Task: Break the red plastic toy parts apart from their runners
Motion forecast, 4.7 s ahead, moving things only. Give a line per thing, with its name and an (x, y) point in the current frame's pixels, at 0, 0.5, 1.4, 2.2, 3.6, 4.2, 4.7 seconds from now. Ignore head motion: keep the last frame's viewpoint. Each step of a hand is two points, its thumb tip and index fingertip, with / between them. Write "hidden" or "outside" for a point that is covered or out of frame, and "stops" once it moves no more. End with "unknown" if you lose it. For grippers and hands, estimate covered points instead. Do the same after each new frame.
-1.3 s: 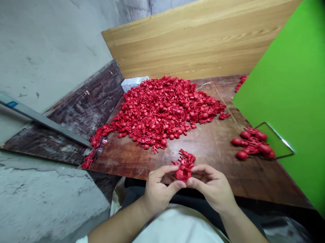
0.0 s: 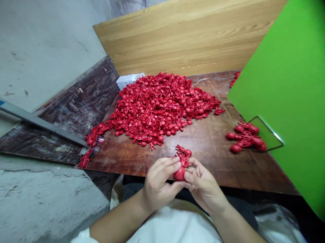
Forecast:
red plastic toy figure: (180, 171) (180, 174) (181, 172) (184, 166) (182, 198) (187, 204) (188, 206)
left hand: (188, 184)/(183, 165) (189, 185)/(184, 169) (188, 180)/(188, 165) (181, 178)/(182, 167) (198, 238)/(176, 196) (204, 236)/(182, 206) (205, 239)/(184, 208)
right hand: (185, 173)/(187, 164) (184, 167)/(178, 157) (187, 165)/(181, 166) (186, 170)/(190, 150) (173, 204)/(166, 195) (176, 212)/(166, 199) (177, 213)/(167, 202)

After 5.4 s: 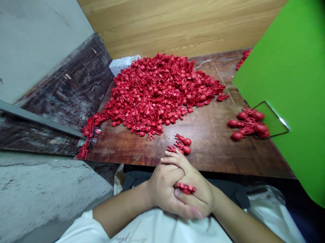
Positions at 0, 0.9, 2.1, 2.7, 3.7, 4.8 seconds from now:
red plastic toy figure: (185, 188) (184, 187) (165, 155) (160, 146) (161, 147) (161, 150)
left hand: (204, 225)/(180, 190) (194, 198)/(191, 195) (169, 156)/(171, 152) (162, 144)/(162, 148) (164, 146)/(163, 149) (166, 148)/(163, 156)
right hand: (177, 198)/(169, 192) (180, 227)/(172, 190) (211, 155)/(191, 146) (206, 143)/(205, 146) (195, 139)/(202, 142) (195, 138)/(210, 151)

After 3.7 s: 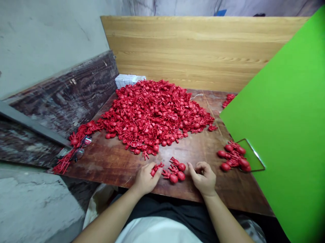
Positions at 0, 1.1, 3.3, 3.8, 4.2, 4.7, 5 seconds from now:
red plastic toy figure: (156, 169) (156, 173) hidden hidden hidden (157, 171) (165, 173)
left hand: (160, 168)/(158, 172) (161, 172)/(157, 179) unknown
right hand: (190, 165)/(196, 170) (198, 170)/(211, 186) (206, 150)/(171, 142) (206, 149)/(173, 140) (204, 148)/(178, 142) (186, 150)/(192, 165) (182, 165)/(177, 150)

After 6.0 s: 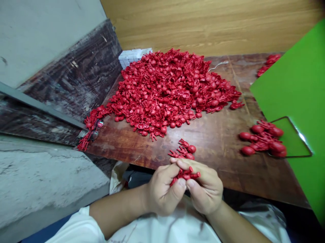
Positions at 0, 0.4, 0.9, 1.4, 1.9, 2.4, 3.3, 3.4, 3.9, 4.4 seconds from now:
red plastic toy figure: (184, 176) (183, 179) (184, 179) (180, 165) (185, 171) (187, 172) (174, 160) (173, 160) (174, 166) (176, 168)
left hand: (187, 184)/(197, 179) (193, 187)/(201, 181) (190, 186)/(197, 182) (189, 172)/(184, 165) (189, 181)/(188, 175) (190, 180)/(189, 177) (177, 166)/(168, 161) (176, 166)/(168, 163) (177, 170)/(171, 170) (174, 172)/(170, 173)
right hand: (187, 180)/(180, 164) (185, 183)/(179, 166) (188, 183)/(178, 164) (184, 182)/(178, 150) (180, 178)/(177, 152) (178, 183)/(180, 151) (177, 165)/(171, 154) (176, 165)/(170, 153) (167, 182)/(178, 167) (172, 188)/(183, 169)

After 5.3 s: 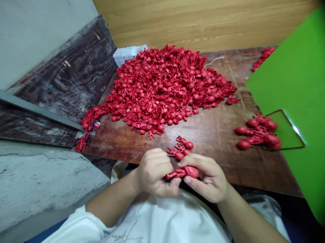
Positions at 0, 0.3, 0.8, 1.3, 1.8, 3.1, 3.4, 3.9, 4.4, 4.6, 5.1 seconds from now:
red plastic toy figure: (184, 173) (187, 176) (188, 177) (184, 151) (189, 150) stops
pair of red plastic toy figure halves: hidden hidden hidden hidden hidden (158, 124) (157, 131) (171, 138) (178, 148) (178, 149) (183, 146)
left hand: (179, 179)/(169, 180) (181, 182)/(173, 179) (181, 179)/(183, 173) (175, 153)/(175, 143) (165, 137)/(165, 131) (160, 124)/(159, 121) (157, 126)/(157, 126) (165, 135)/(166, 136) (171, 141)/(173, 143) (172, 142)/(174, 145) (170, 146)/(175, 142)
right hand: (186, 178)/(180, 168) (188, 180)/(182, 172) (186, 179)/(184, 173) (187, 156)/(185, 147) (183, 152)/(183, 142) (205, 140)/(195, 135) (204, 140)/(196, 133) (206, 143)/(197, 136) (188, 152)/(188, 138) (188, 154)/(188, 141) (196, 150)/(196, 140)

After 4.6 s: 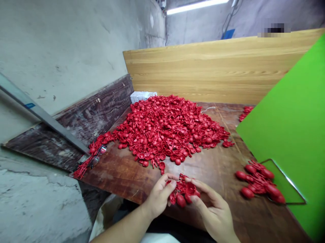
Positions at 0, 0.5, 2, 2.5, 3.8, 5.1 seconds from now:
pair of red plastic toy figure halves: (182, 188) (186, 185) (185, 200) (185, 205) (190, 227) (188, 223)
left hand: (176, 180)/(178, 183) (174, 183)/(179, 180) (185, 208)/(183, 192) (189, 216)/(185, 205) outside/(205, 225) outside/(202, 217)
right hand: (192, 196)/(191, 180) (199, 192)/(199, 180) (189, 205)/(185, 192) (188, 208)/(183, 193) (200, 230)/(190, 180) (206, 230)/(193, 178)

